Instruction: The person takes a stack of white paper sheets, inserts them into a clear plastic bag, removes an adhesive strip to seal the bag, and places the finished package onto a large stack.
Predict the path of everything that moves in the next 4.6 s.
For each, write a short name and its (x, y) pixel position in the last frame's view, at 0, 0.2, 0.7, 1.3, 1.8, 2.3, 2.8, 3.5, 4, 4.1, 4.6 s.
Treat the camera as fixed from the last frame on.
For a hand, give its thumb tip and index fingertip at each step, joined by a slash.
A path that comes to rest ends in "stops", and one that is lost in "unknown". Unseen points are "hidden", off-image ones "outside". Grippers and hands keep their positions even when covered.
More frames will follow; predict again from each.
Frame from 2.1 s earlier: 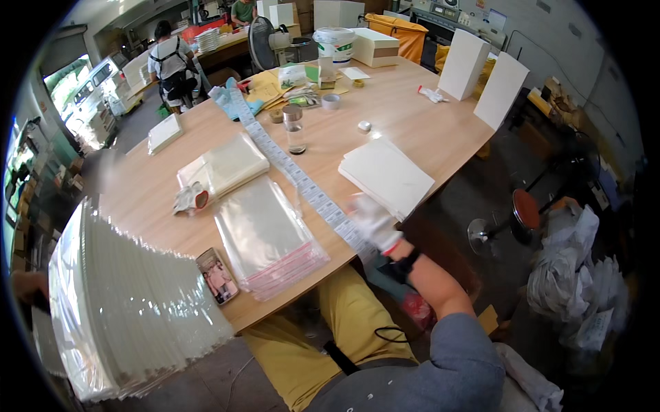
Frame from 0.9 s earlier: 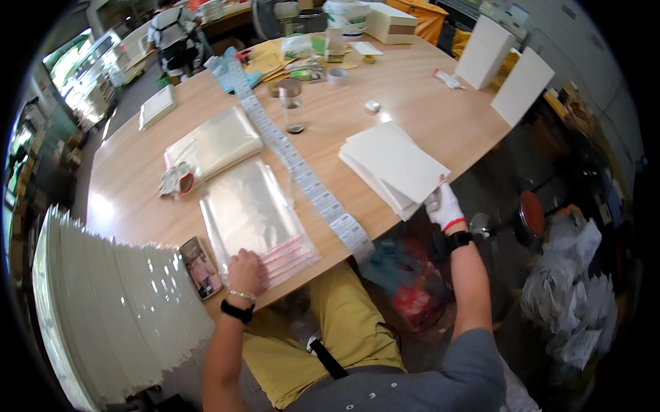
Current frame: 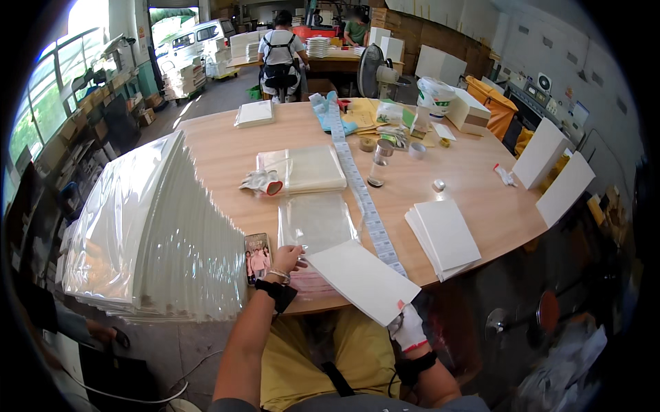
white paper sheets: (363, 281) (367, 280) (350, 286) (343, 271) (344, 276) (346, 272) (341, 279) (340, 284) (340, 284) (340, 284) (341, 293)
clear plastic bag: (318, 232) (321, 234) (350, 287) (343, 273) (344, 277) (346, 274) (342, 278) (340, 284) (340, 284) (340, 284) (341, 293)
long strip of barcode labels: (356, 185) (356, 185) (356, 185) (356, 185) (356, 185) (356, 185) (356, 185) (375, 207) (370, 204) (371, 201) (359, 190)
small barcode label: hidden hidden hidden hidden hidden hidden hidden hidden (405, 288) (397, 286) (347, 256)
left hand: (303, 250)/(302, 254) (313, 263)/(315, 263) (352, 332)/(353, 325) (317, 328)/(329, 331) (309, 335)/(317, 336) (312, 332)/(318, 326) (308, 323)/(305, 328) (350, 316)/(349, 308) (395, 296)/(392, 304) (394, 301)/(392, 303) (317, 335)/(312, 330)
right hand: (402, 301)/(397, 301) (401, 306)/(397, 307) (361, 324)/(359, 320) (340, 329)/(342, 328) (459, 306)/(459, 306) (388, 317)/(388, 314) (382, 309)/(385, 309) (409, 306)/(410, 304) (414, 300)/(413, 295) (401, 279)/(397, 274) (354, 248)/(358, 244)

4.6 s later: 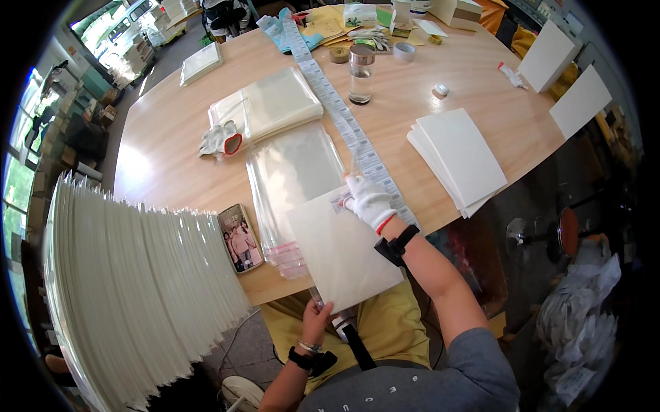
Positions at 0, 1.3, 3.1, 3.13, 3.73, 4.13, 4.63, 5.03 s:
white paper sheets: (344, 249) (59, 298) stops
white paper sheets: (461, 157) (461, 157) (380, 268) (382, 270) (370, 236) (369, 247) (356, 250) (340, 223)
clear plastic bag: (344, 249) (59, 298) stops
clear plastic bag: (296, 188) (296, 188) (306, 185) (307, 186) (299, 185) (317, 199) (356, 250) (340, 226)
right hand: (348, 191)/(353, 184) (156, 316)/(142, 305) (439, 252)/(430, 243) (440, 252)/(431, 242) (424, 251)/(422, 239) (424, 267)/(421, 258) (387, 294)/(383, 292) (378, 283)/(369, 284)

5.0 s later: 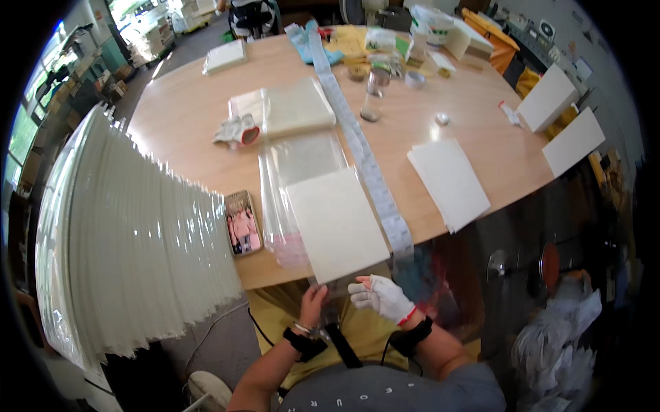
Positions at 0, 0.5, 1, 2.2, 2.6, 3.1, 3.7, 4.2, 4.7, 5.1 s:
white paper sheets: (337, 225) (336, 226) (340, 227) (343, 241) (343, 241) (343, 241) (343, 247) (183, 220) (70, 213) (56, 228)
clear plastic bag: (337, 228) (337, 229) (340, 230) (343, 241) (343, 241) (343, 241) (343, 247) (183, 220) (70, 213) (56, 228)
long strip of barcode labels: (354, 138) (354, 138) (354, 138) (379, 152) (381, 144) (356, 130) stops
small barcode label: hidden hidden hidden (400, 256) (417, 253) (359, 206) (347, 205) (256, 30) hidden hidden
left hand: (323, 288)/(327, 286) (309, 290)/(322, 289) (307, 291)/(312, 280) (333, 280)/(331, 269) (407, 249)/(398, 260) (346, 281)/(341, 268) (322, 295)/(314, 279) (193, 403)/(143, 371) (45, 269)/(44, 245) (203, 390)/(187, 365)
right hand: (368, 282)/(359, 283) (342, 294)/(341, 291) (406, 271)/(403, 264) (408, 253)/(412, 254) (425, 264)/(426, 258) (372, 198)/(368, 197) (377, 211)/(384, 206) (346, 260)/(326, 208) (112, 233)/(97, 210) (463, 228)/(460, 227)

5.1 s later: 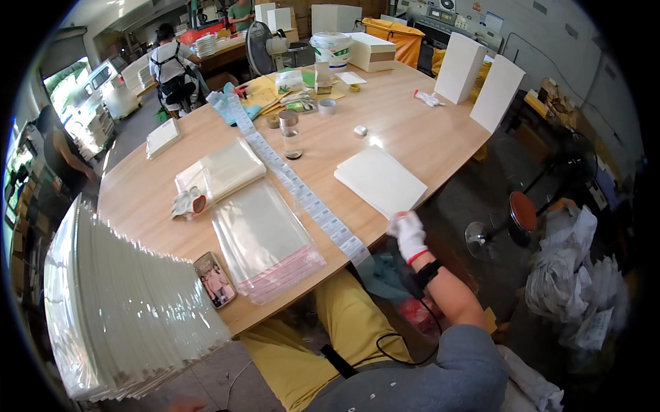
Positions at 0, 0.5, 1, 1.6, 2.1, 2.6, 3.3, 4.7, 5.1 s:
white paper sheets: (383, 180) (377, 178) (339, 239) (319, 258) (321, 276) (294, 256) (294, 259) (298, 267) (298, 267)
clear plastic bag: (264, 236) (264, 236) (249, 237) (248, 235) (304, 266) (292, 258) (293, 260) (298, 267) (298, 267)
left hand: outside/(190, 398) (261, 272)/(255, 257) (253, 261)/(252, 260) (259, 256)/(262, 259) (319, 299)/(324, 292) (298, 314)/(302, 311) (292, 329)/(302, 326) (289, 310)/(283, 306) (352, 255)/(346, 266)
right hand: (400, 217)/(397, 217) (417, 192)/(411, 194) (393, 229)/(381, 221) (362, 271)/(360, 270) (355, 304)/(352, 299) (333, 296)/(329, 297) (419, 234)/(418, 234) (364, 257)/(368, 255) (376, 260)/(371, 255)

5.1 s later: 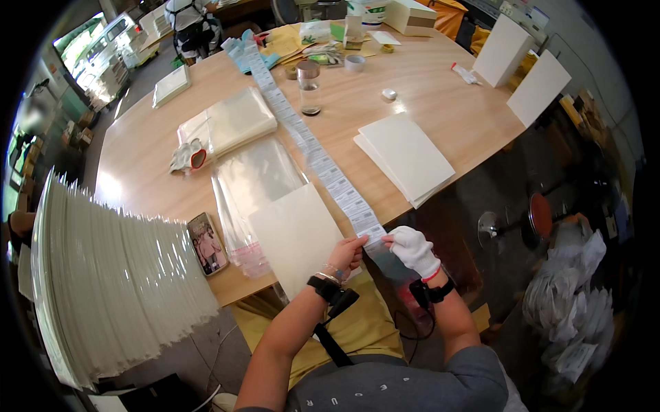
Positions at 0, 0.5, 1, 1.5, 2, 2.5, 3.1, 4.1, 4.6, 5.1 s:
white paper sheets: (299, 238) (299, 238) (307, 248) (262, 244) (39, 293) stops
white paper sheets: (407, 157) (407, 157) (407, 157) (407, 157) (407, 157) (407, 157) (407, 156) (403, 155) (418, 176) (397, 204)
clear plastic bag: (299, 238) (299, 238) (307, 248) (262, 244) (39, 293) stops
long strip of barcode labels: (308, 147) (295, 134) stops
small barcode label: (375, 237) (314, 205) (299, 205) (261, 170) hidden hidden hidden hidden hidden hidden
left hand: (366, 235)/(358, 246) (326, 277)/(319, 265) (298, 300)/(291, 290) (257, 344)/(236, 310) unknown
right hand: (392, 246)/(387, 239) (328, 196)/(322, 194) (316, 193)/(322, 187) (344, 263)/(332, 241) (49, 300)/(48, 287) (342, 224)/(338, 219) (451, 169)/(447, 175) (450, 167)/(455, 174) (464, 199)/(458, 198) (447, 225)/(442, 208)

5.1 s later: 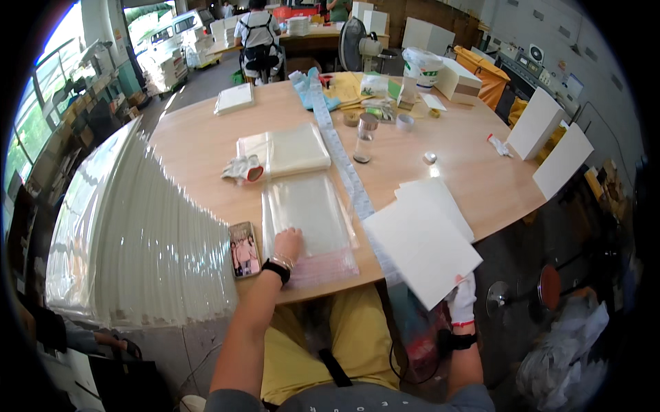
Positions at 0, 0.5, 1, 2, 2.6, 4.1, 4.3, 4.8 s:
white paper sheets: (422, 251) (354, 265) (349, 270) (329, 256) (331, 258) (337, 276) (336, 275) (334, 269)
clear plastic bag: (306, 227) (303, 218) (307, 228) (329, 259) (331, 261) (336, 276) (336, 275) (334, 269)
long strip of barcode labels: (344, 170) (344, 170) (344, 170) (344, 170) (344, 170) (344, 170) (359, 193) (359, 192)
left hand: (298, 239)/(298, 238) (294, 239)/(295, 244) (341, 273)/(341, 265) (310, 315)/(321, 316) (299, 319)/(305, 318) (305, 313)/(303, 306) (308, 315)/(308, 309) (370, 278)/(368, 283)
right hand: (460, 276)/(458, 262) (397, 286)/(396, 275) (390, 303)/(388, 295) (331, 314)/(331, 314) (445, 303)/(445, 299) (412, 287)/(414, 282) (426, 292)/(425, 291) (401, 277)/(402, 278)

